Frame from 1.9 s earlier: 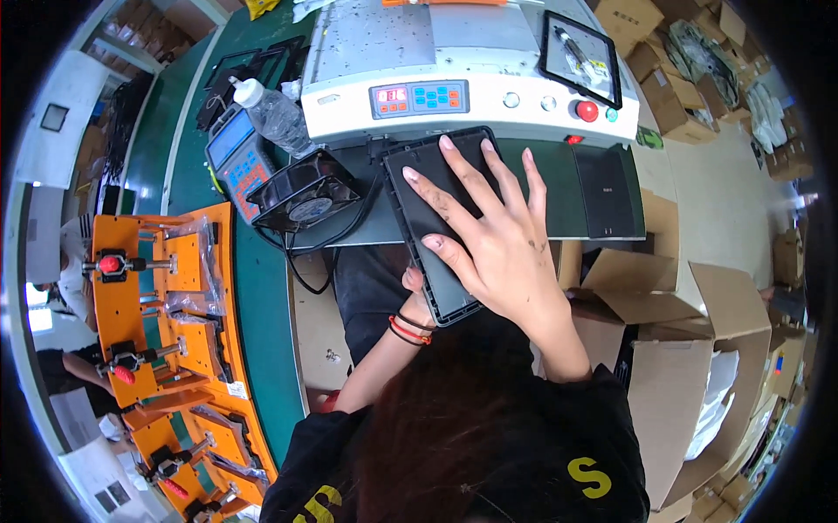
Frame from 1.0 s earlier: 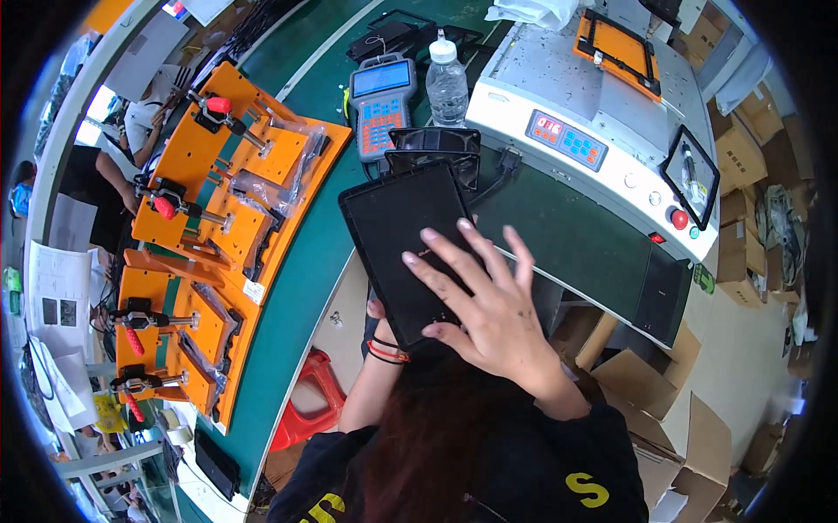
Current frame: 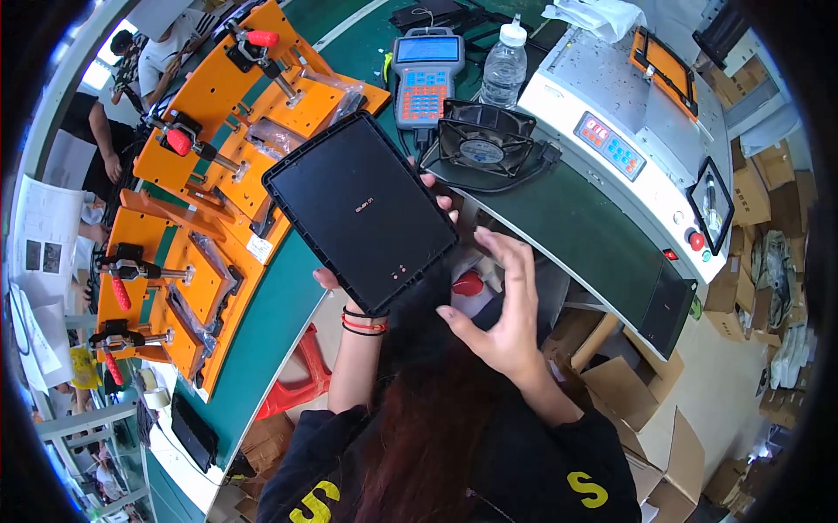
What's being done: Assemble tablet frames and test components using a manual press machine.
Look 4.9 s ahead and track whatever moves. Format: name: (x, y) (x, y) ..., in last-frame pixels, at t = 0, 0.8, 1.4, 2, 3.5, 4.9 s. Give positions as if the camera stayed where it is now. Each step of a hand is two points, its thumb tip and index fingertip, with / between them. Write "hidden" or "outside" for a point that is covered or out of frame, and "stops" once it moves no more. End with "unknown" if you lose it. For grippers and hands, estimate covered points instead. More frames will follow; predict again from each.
black tablet back shell: (361, 212) (343, 223) (395, 202) (411, 191) (273, 193) (277, 203)
black tablet back shell: hidden hidden hidden (257, 194) (277, 300) (286, 294)
red-handled press clamp lever: (179, 141) (179, 141) (163, 104) (140, 113) stops
left hand: (304, 279)/(405, 169) (332, 294)/(370, 168) (161, 87)/(175, 65) (298, 212)/(303, 225) (317, 336)/(316, 325) (316, 332)/(320, 322)
right hand: (445, 303)/(468, 247) (445, 262)/(448, 252) (488, 223)/(491, 218) (502, 221)/(509, 214) (295, 194)/(302, 198) unknown

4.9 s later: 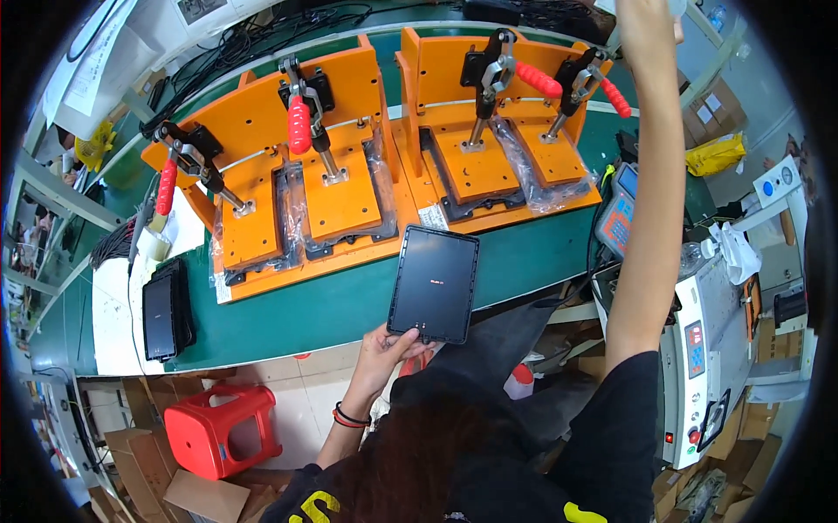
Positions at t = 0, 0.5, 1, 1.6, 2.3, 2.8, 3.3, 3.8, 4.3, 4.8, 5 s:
black tablet back shell: (433, 284) (402, 303) (149, 311) (159, 309) (163, 304) (178, 299) hidden hidden hidden hidden hidden
black plastic tablet frame: hidden hidden hidden hidden hidden hidden hidden hidden outside outside (596, 503)
red-handled press clamp lever: (538, 81) (515, 68) (513, 68) (518, 64) (523, 72) (538, 88) stops
left hand: (414, 331)/(421, 325) (378, 351)/(380, 336) (143, 346)/(152, 351) (142, 341)/(148, 342) (149, 337)/(148, 349) (184, 332)/(171, 335) (556, 356)/(571, 334) (620, 400)/(633, 392) (618, 401)/(632, 395) (632, 439)/(639, 426) (613, 478)/(607, 475)
right hand: outside (495, 54)/(519, 26) (505, 51)/(508, 60) (506, 51)/(516, 53) (508, 54)/(513, 57) (508, 101)/(533, 77) (610, 442)/(627, 433) outside outside outside (620, 500)/(612, 498)

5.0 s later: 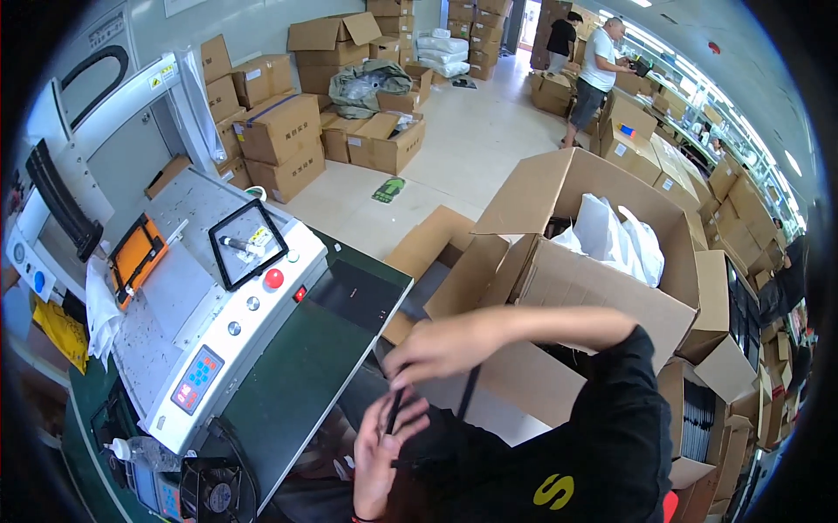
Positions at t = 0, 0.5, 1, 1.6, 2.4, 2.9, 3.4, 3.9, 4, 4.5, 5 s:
black plastic tablet frame: (432, 399) (251, 421) (247, 448) (302, 335) (307, 355) (309, 346) (329, 340) (325, 327) (289, 305) (148, 286) (142, 304)
black plastic tablet frame: (136, 256) (136, 256) (136, 256) (136, 256) (136, 256) (136, 256) (136, 256) (163, 273) (128, 269) hidden hidden
left hand: (392, 427)/(390, 390) (258, 477)/(251, 457) (268, 496)/(263, 472) (264, 454)/(227, 434) (260, 439)/(244, 427) (113, 390)/(124, 369) (118, 287)/(112, 313) (174, 246)/(112, 267) (140, 239)/(95, 274) unknown
right hand: (410, 377)/(412, 371) (353, 468)/(328, 446) (347, 468)/(327, 455) (376, 376)/(369, 369) (377, 381)/(370, 371) (378, 373)/(374, 364) (396, 368)/(394, 359) (391, 359)/(388, 349) (362, 345)/(356, 334) (160, 291)/(164, 282) (190, 302)/(190, 292)

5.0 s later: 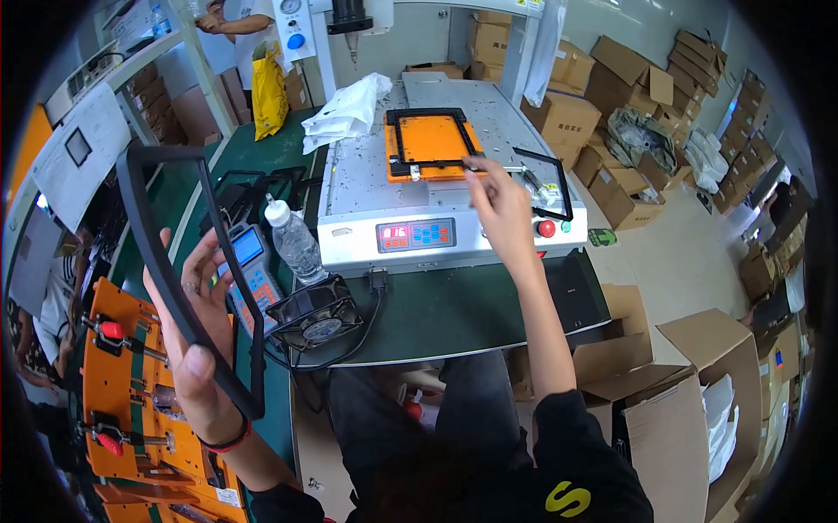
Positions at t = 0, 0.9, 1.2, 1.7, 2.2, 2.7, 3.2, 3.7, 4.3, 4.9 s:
black plastic tablet frame: (432, 140) (422, 116) stops
black plastic tablet frame: (194, 275) (513, 302) (553, 319) (532, 331) (413, 359) (426, 358) (424, 354) (436, 353) hidden hidden
flat black back panel: (576, 290) (576, 290) (576, 290) (576, 290) (570, 285) (563, 311) (501, 357) (445, 364) (438, 362) (435, 364)
left hand: (195, 352)/(165, 229) (514, 364)/(451, 271) (534, 411)/(490, 294) (427, 358)/(578, 349) (424, 360)/(459, 340) (436, 376)/(465, 336) (440, 397)/(454, 331) (448, 400)/(471, 331) unknown
right hand: (474, 178)/(473, 172) (574, 299)/(582, 235) (607, 356)/(561, 226) (610, 277)/(502, 216) (559, 318)/(584, 292) (563, 344)/(587, 305) (518, 414)/(520, 354) (462, 432)/(495, 366) (453, 431)/(488, 368) (451, 431)/(484, 368)

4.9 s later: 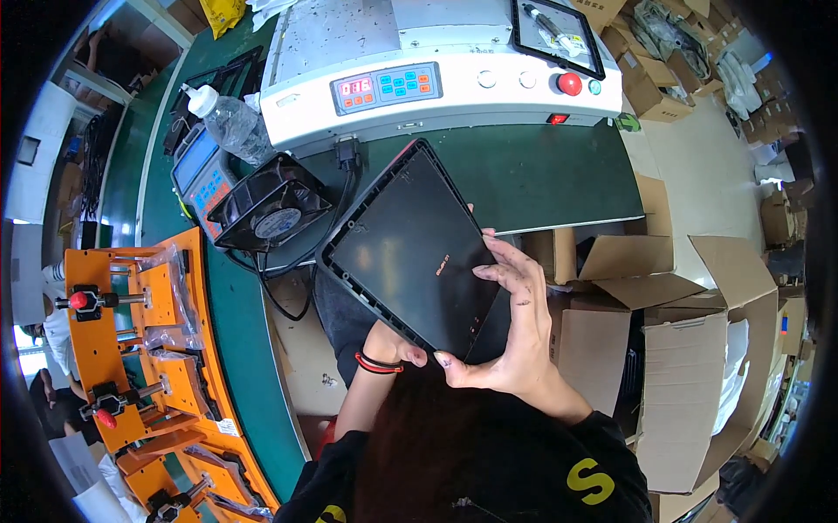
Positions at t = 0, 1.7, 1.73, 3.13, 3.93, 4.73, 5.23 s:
black plastic tablet frame: hidden (236, 498) (233, 506) (251, 396) (258, 404) (243, 474) (239, 499)
flat black back panel: (419, 259) (238, 496) (235, 503) (252, 395) (259, 402) (243, 472) (239, 496)
black tablet back shell: hidden hidden hidden (248, 477) (263, 478) outside (340, 513)
clear plastic bag: hidden outside outside (238, 487) (254, 491) outside (331, 522)
right hand: (441, 349)/(484, 269) (298, 449)/(323, 466) (292, 454)/(320, 470) (303, 368)/(325, 380) (304, 377)/(327, 389) (250, 468)/(272, 472) (258, 502)/(264, 489)

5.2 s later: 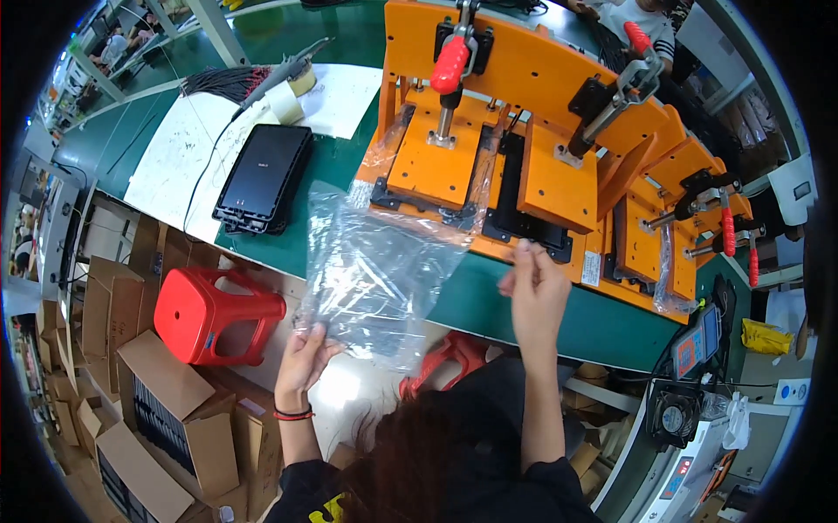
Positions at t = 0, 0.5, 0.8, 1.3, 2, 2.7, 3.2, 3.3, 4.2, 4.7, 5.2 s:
black tablet back shell: (377, 285) (354, 251) (254, 211) (251, 167) (262, 178) stops
clear plastic bag: (380, 277) (325, 307) (215, 299) (229, 188) (505, 272) (535, 247) (533, 234) (526, 220) (519, 217) stops
left hand: (314, 325)/(323, 312) (312, 319)/(311, 299) (225, 262)/(228, 244) (197, 204)/(201, 197) (419, 322)/(425, 301) (491, 194)/(501, 170) (500, 150)/(503, 147) (502, 141)/(503, 140) (482, 178)/(482, 177) (457, 190)/(472, 176) (340, 252)/(347, 283)
right hand: (507, 246)/(503, 252) (367, 337)/(354, 323) (274, 329)/(256, 316) (269, 192)/(260, 179) (551, 231)/(548, 224) (574, 192)/(578, 174) (578, 271)/(586, 250) (579, 263)/(582, 252) (578, 265)/(571, 251) (694, 103)/(684, 85) outside

